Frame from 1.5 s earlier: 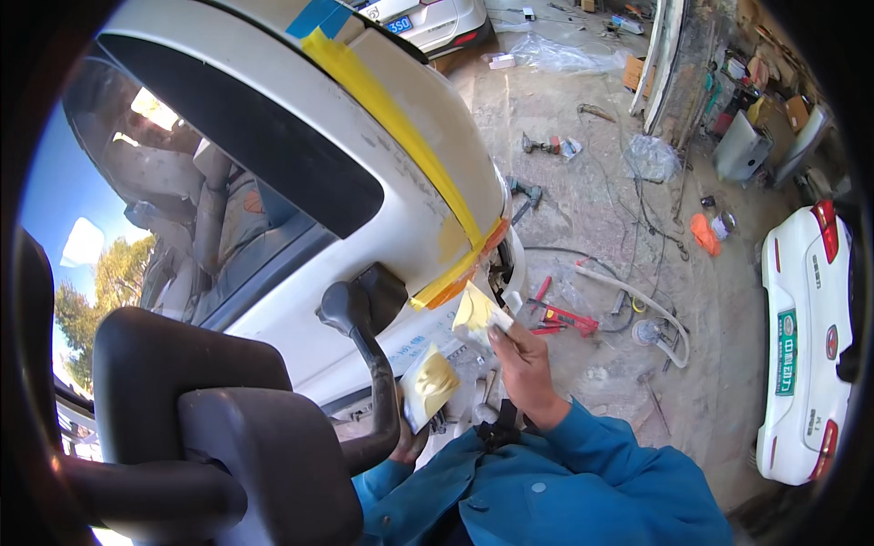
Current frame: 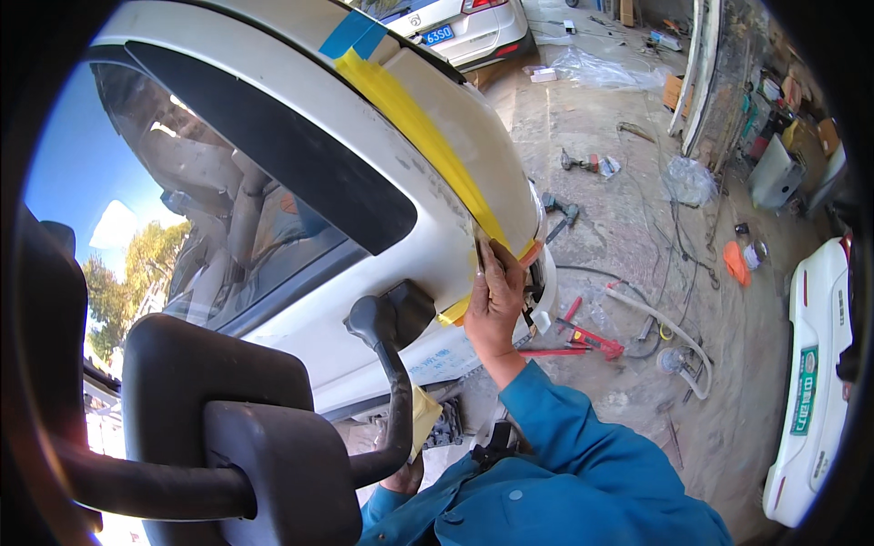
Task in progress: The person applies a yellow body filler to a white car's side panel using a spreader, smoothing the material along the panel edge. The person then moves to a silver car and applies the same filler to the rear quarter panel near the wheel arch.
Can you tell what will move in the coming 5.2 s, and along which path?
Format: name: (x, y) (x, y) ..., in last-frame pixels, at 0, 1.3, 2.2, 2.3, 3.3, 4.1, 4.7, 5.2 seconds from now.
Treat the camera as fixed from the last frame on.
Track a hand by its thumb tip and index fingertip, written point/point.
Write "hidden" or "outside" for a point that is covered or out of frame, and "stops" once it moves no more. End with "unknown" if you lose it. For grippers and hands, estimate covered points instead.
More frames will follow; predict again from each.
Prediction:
metal filler spreader: (479, 246) (452, 234) (423, 210) (423, 215) (543, 342) (478, 224) (410, 178) (409, 158)
palette with yellow filler: (422, 418) hidden hidden hidden (479, 361) (471, 396) hidden hidden
left hand: (382, 424)/(397, 409) (216, 361)/(233, 346) (304, 372)/(325, 359) (309, 373)/(330, 360) (428, 372)/(460, 352) (425, 407)/(447, 394) (384, 426)/(399, 410) (381, 419)/(398, 405)
right hand: (480, 272)/(483, 243) (451, 271)/(450, 232) (414, 242)/(411, 200) (413, 247)/(409, 206) (570, 373)/(548, 351) (500, 252)/(487, 220) (409, 221)/(410, 178) (414, 209)/(407, 164)

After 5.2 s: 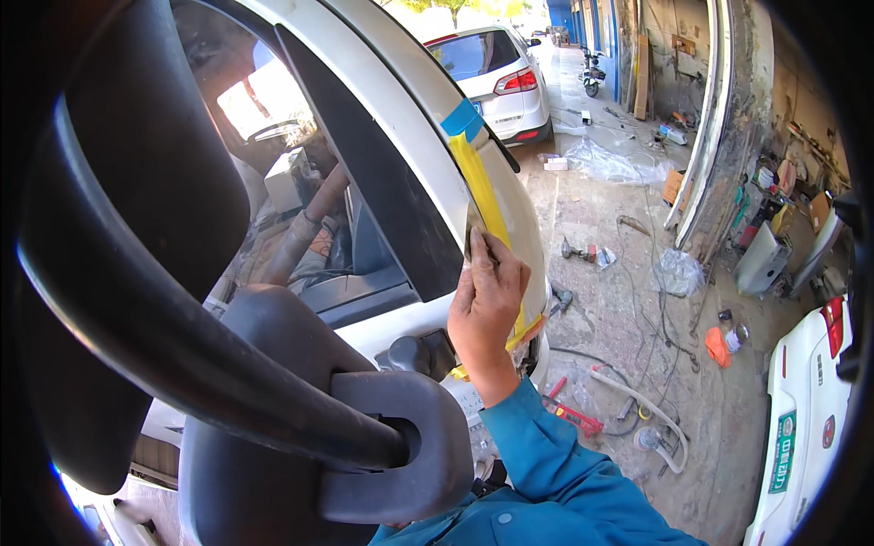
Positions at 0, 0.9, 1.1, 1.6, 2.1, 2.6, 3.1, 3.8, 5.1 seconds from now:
metal filler spreader: (474, 228) (449, 231) (462, 208) (499, 290) (510, 408) (521, 235) (485, 193) (499, 232) (523, 332)
palette with yellow filler: hidden hidden hidden hidden (483, 426) (477, 447) (476, 465) (478, 458) (456, 464)
left hand: (380, 457)/(396, 447) (380, 464)/(396, 453) (382, 471)/(398, 459) (394, 463)/(412, 447) (440, 426)/(472, 410) (433, 449)/(463, 428) (421, 462)/(445, 442) (425, 462)/(446, 443) (417, 463)/(447, 447)
right hand: (468, 269)/(474, 233) (448, 267)/(456, 229) (455, 245)/(464, 205) (507, 312)/(501, 283) (525, 437)/(517, 414) (540, 247)/(535, 233) (503, 203)/(497, 185) (517, 238)/(511, 228) (529, 345)/(522, 327)

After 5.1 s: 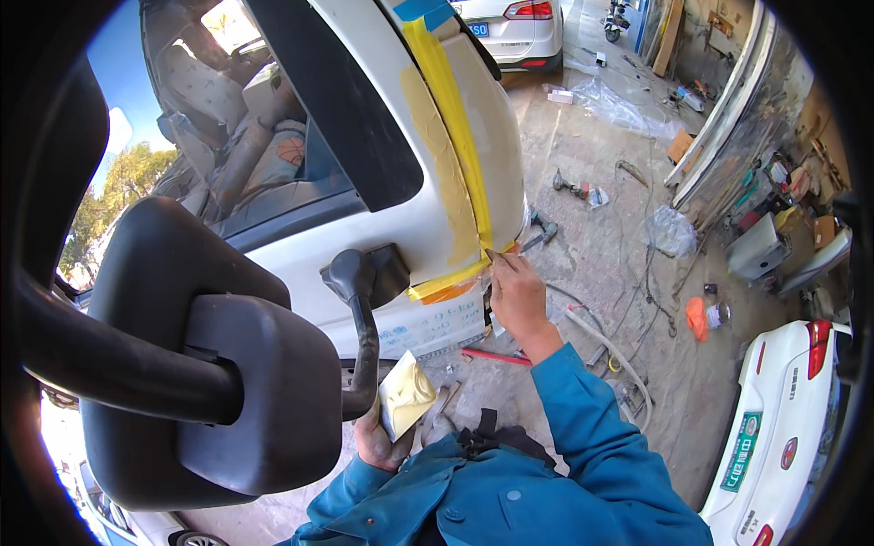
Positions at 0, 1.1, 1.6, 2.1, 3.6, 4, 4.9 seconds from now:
metal filler spreader: (493, 258) (454, 273) (444, 241) (464, 289) (513, 346) (524, 343) (456, 286)
palette with yellow filler: (406, 396) (376, 400) (378, 395) (381, 392) (449, 353) (462, 350) (369, 371)
left hand: (364, 390)/(398, 375) (339, 392)/(366, 378) (339, 382)/(367, 370) (345, 379)/(376, 370) (407, 342)/(439, 335) (419, 347)/(445, 335) (335, 360)/(353, 354)
right hand: (497, 273)/(492, 252) (461, 267)/(462, 256) (433, 239)/(450, 221) (477, 288)/(477, 276) (522, 378)/(513, 349) (534, 378)/(513, 358) (475, 279)/(469, 273)

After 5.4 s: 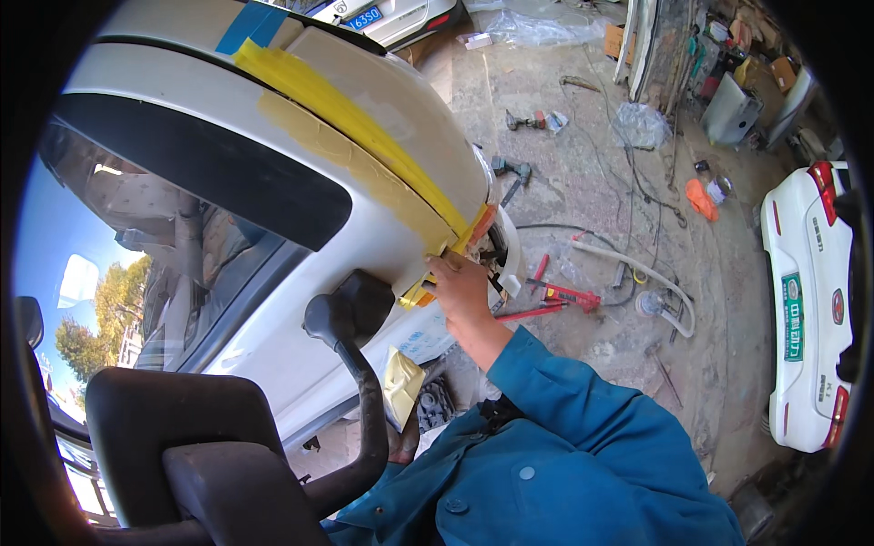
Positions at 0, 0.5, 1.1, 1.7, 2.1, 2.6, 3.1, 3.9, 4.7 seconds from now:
metal filler spreader: (434, 268) (445, 274) (427, 271) (441, 264) (413, 251) (454, 265) (485, 326) (457, 227) (469, 246)
palette with yellow filler: (402, 386) (411, 384) (411, 384) (410, 386) (410, 385) (418, 383) (425, 359) (427, 377) (425, 380)
left hand: (366, 390)/(386, 375) (374, 387)/(400, 372) (373, 384)/(399, 371) (373, 389)/(398, 376) (373, 392)/(398, 378) (375, 393)/(401, 376) (384, 363)/(415, 340) (385, 385)/(413, 363) (385, 387)/(412, 367)
right hand: (428, 258)/(425, 259) (457, 261)/(447, 263) (436, 270)/(433, 263) (436, 257)/(431, 253) (404, 245)/(414, 229) (458, 281)/(448, 266) (497, 337)/(478, 317) (468, 239)/(456, 213) (481, 262)/(476, 246)

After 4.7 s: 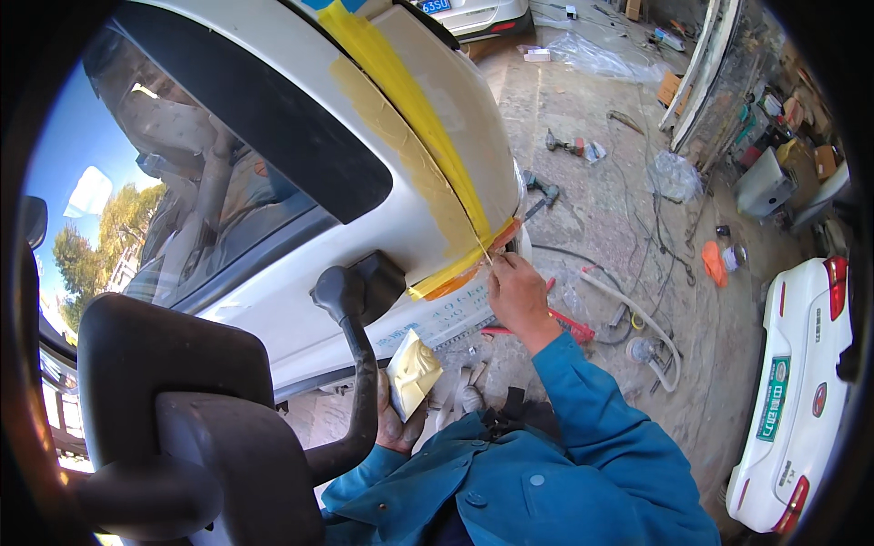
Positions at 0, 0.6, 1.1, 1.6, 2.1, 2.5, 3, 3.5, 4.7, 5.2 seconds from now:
metal filler spreader: (486, 254) (461, 275) (441, 259) (461, 276) (434, 248) (396, 222) (460, 338) (508, 266) (467, 217) (471, 329)
palette with yellow filler: (412, 373) (396, 379) (397, 376) (400, 376) (401, 374) (400, 373) (425, 360) (433, 360) (428, 365) (443, 341)
left hand: (372, 371)/(402, 357) (360, 375)/(388, 362) (362, 371)/(389, 359) (364, 370)/(390, 357) (361, 374)/(384, 360) (368, 375)/(388, 362) (384, 359)/(414, 344) (390, 369)/(414, 348) (385, 367)/(415, 347) (399, 346)/(430, 327)
right hand: (493, 272)/(492, 256) (470, 269)/(465, 263) (440, 250)/(455, 232) (474, 271)/(470, 259) (434, 245)/(438, 231) (397, 220)/(407, 197) (482, 351)/(473, 326) (527, 278)/(515, 264) (482, 258)/(457, 241) (488, 352)/(475, 327)

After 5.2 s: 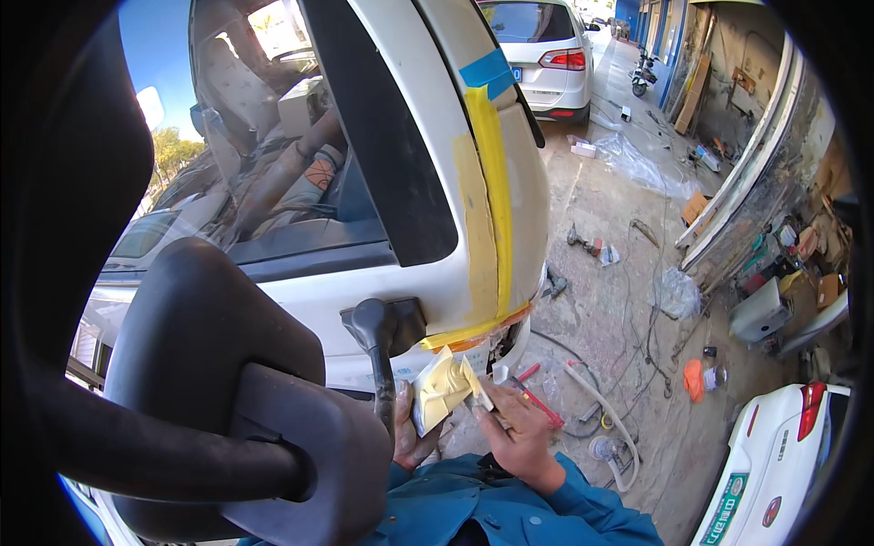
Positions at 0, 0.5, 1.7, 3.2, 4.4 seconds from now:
metal filler spreader: (477, 386) (519, 189) (471, 409) (464, 343) (469, 332)
palette with yellow filler: (440, 390) (430, 399) (426, 394) (385, 407) (386, 410)
left hand: (400, 383)/(431, 375) (390, 391)/(419, 380) (388, 383)/(420, 374) (354, 394)/(378, 389) (355, 397)/(377, 390)
right hand: (485, 409)/(481, 385) (520, 242)/(494, 211) (476, 417)/(472, 393) (478, 342)/(473, 336) (482, 330)/(477, 322)

